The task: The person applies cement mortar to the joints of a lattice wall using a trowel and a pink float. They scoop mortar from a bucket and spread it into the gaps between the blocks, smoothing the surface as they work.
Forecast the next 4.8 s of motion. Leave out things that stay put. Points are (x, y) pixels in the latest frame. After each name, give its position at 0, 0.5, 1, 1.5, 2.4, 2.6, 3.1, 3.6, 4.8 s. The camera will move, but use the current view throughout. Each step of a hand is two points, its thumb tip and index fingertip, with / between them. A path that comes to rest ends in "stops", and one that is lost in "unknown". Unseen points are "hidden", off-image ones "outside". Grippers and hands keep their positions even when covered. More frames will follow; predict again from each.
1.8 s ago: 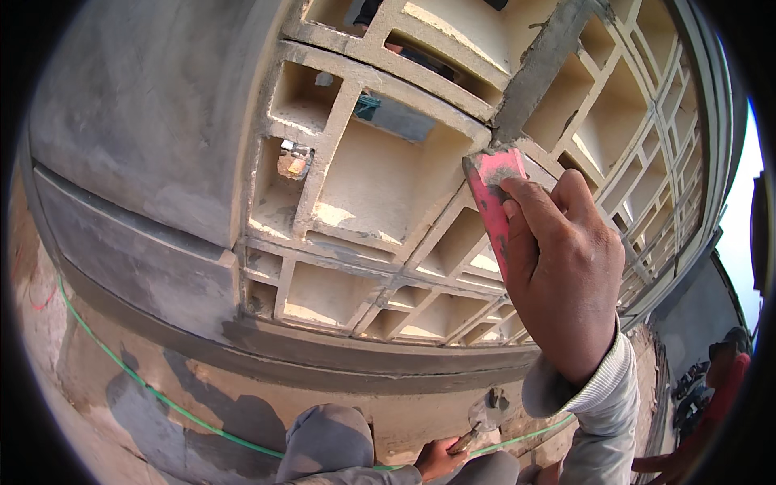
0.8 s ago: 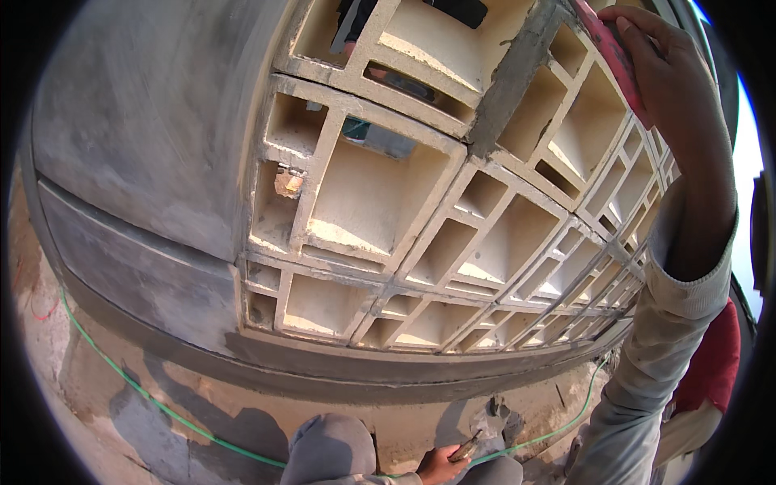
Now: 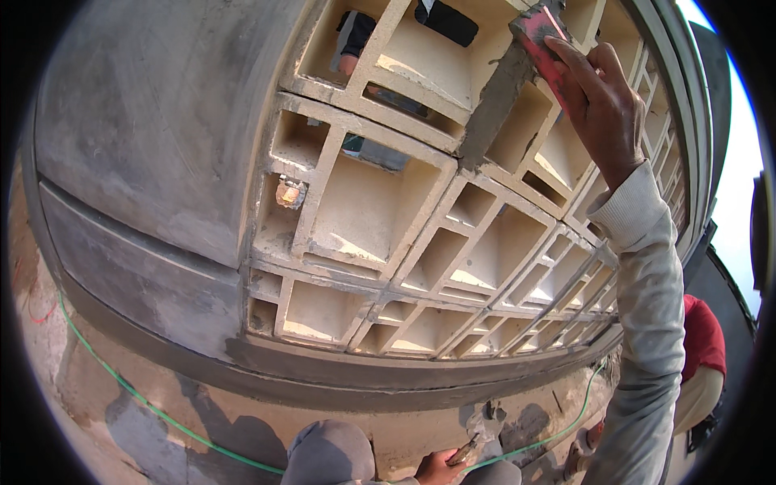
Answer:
pink plastering float: (549, 51) (583, 103) (544, 88) (552, 50) (571, 42) (593, 72) (514, 150) (474, 282) (568, 406)
metal trowel with wooden handle: (481, 429) (479, 428) (480, 431) (481, 430) (480, 429) (484, 432) (481, 431) (481, 428) (460, 410)
left hand: (466, 465)/(455, 469) (464, 461)/(462, 454) (470, 463)/(471, 457) (470, 464)/(468, 461) (466, 465)/(465, 460) (467, 466)/(467, 463) (461, 468)/(456, 472) (464, 463)/(465, 459) (439, 469)/(437, 441)
right hand: (562, 69)/(553, 42) (592, 92)/(583, 74) (563, 59)/(548, 55) (568, 37)/(565, 27) (573, 18)/(582, 32) (589, 44)/(592, 61) (525, 115)/(514, 107) (497, 268)/(482, 245) (549, 391)/(539, 379)

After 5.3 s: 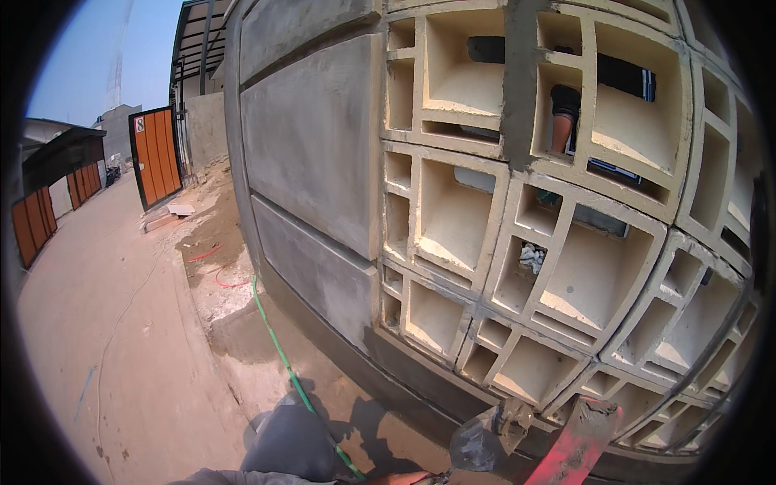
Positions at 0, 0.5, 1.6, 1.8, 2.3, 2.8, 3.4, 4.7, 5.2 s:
pink plastering float: (575, 449) (567, 453) (537, 454) (548, 475) outside (604, 467) (504, 480) (499, 462) (503, 456)
metal trowel with wooden handle: (478, 446) (507, 452) (492, 451) (490, 451) (489, 442) (482, 446) (471, 425) stops
left hand: outside outside outside/(455, 479) outside/(453, 484) outside/(448, 475) outside/(438, 480) outside/(436, 472) outside/(437, 460) outside/(433, 460)
right hand: (565, 438)/(553, 422) (558, 461)/(547, 442) (556, 482)/(564, 435) outside/(568, 451) (549, 470)/(571, 446) outside/(622, 472) outside (480, 479)/(507, 478) (483, 472)/(519, 457)

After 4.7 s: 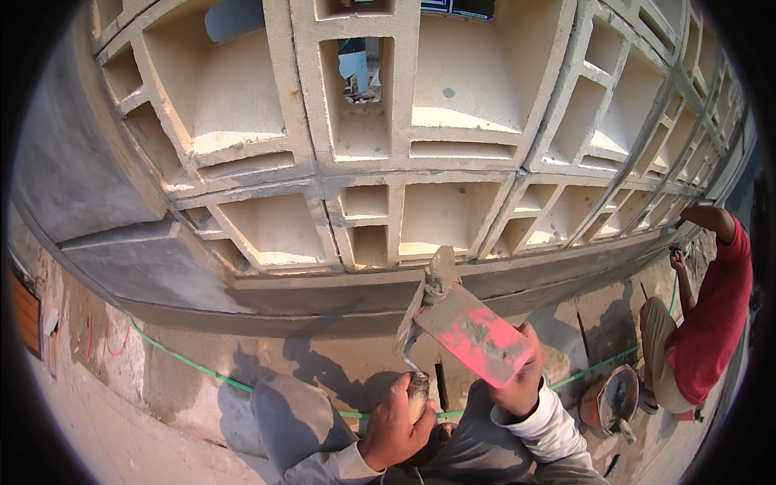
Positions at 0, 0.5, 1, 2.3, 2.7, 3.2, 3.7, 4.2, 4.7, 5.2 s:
pink plastering float: (475, 335) (477, 329) (479, 326) (691, 139) hidden hidden hidden hidden hidden hidden
metal trowel with wooden handle: (416, 318) (411, 317) (421, 322) (454, 317) (460, 313) (457, 317) (451, 316) (446, 317) (443, 312) (435, 315)
left hand: (435, 405)/(412, 374) (430, 403)/(408, 375) (422, 403)/(406, 372) (446, 410)/(441, 373) (454, 403)/(448, 370) (451, 408)/(445, 377) (451, 406)/(445, 375) (448, 405)/(440, 372) (447, 402)/(447, 389) (440, 404)/(431, 371)
right hand: (473, 365)/(498, 345) (471, 358)/(496, 321) (479, 343)/(497, 328) (702, 210)/(686, 136) unknown

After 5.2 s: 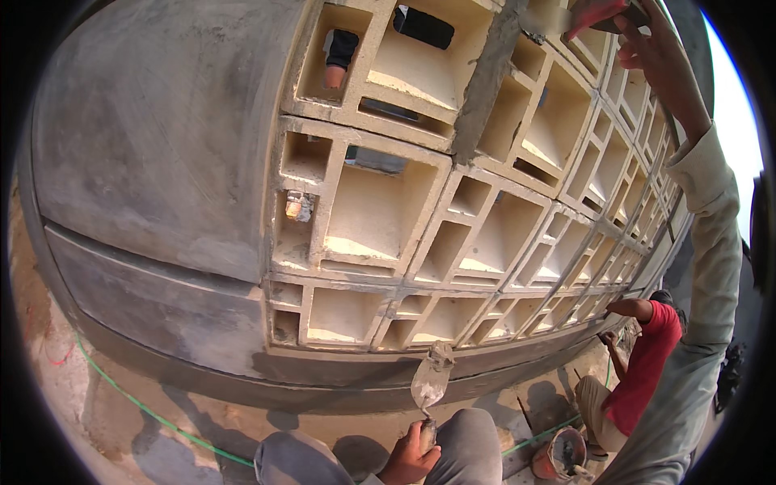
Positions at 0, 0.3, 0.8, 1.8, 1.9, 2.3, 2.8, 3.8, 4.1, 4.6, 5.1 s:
pink plastering float: (599, 13) (598, 22) (570, 16) (569, 28) (567, 26) (583, 28) (602, 43) (583, 25) (543, 27) (555, 235) (515, 380)
left hand: (437, 447)/(429, 423) (439, 448)/(437, 428) (441, 448)/(436, 426) (440, 449)/(431, 425) (439, 450)/(429, 425) (438, 448)/(431, 424) (437, 447)/(432, 423) (437, 447)/(430, 422) (433, 447)/(428, 424) (431, 446)/(420, 421) (443, 462)/(433, 442)
right hand: (627, 23)/(625, 8) (623, 39)/(621, 16) (596, 14)/outside (589, 1)/(593, 7) outside outside/(603, 6) (619, 20)/(616, 27) (605, 14)/outside (557, 6)/outside outside (515, 396)/(523, 373)

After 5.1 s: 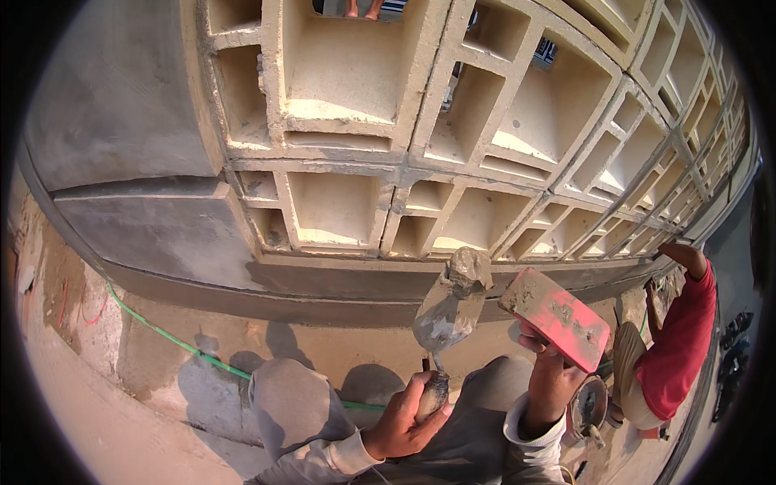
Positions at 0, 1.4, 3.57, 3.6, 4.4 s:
pink plastering float: (554, 319) (512, 309) hidden hidden hidden
metal trowel with wooden handle: (446, 315) (424, 303) (451, 299) stops
left hand: (450, 410)/(444, 381) (426, 385)/(418, 358) (437, 379)/(438, 350) stops
right hand: (551, 342)/(564, 310) (510, 324)/(520, 299) unknown

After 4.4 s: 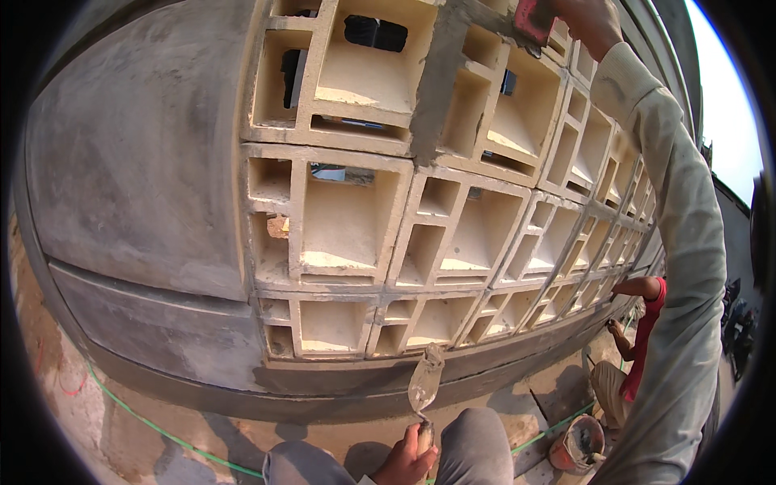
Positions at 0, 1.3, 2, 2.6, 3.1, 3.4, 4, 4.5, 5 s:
pink plastering float: (533, 17) (494, 11) (526, 14) (510, 28) (522, 24) (557, 86) (595, 216) (541, 28) (510, 32)
right hand: outside outside outside outside/(539, 7) outside outside (648, 242)/(619, 220) (553, 25)/(542, 3) (512, 33)/(487, 18)

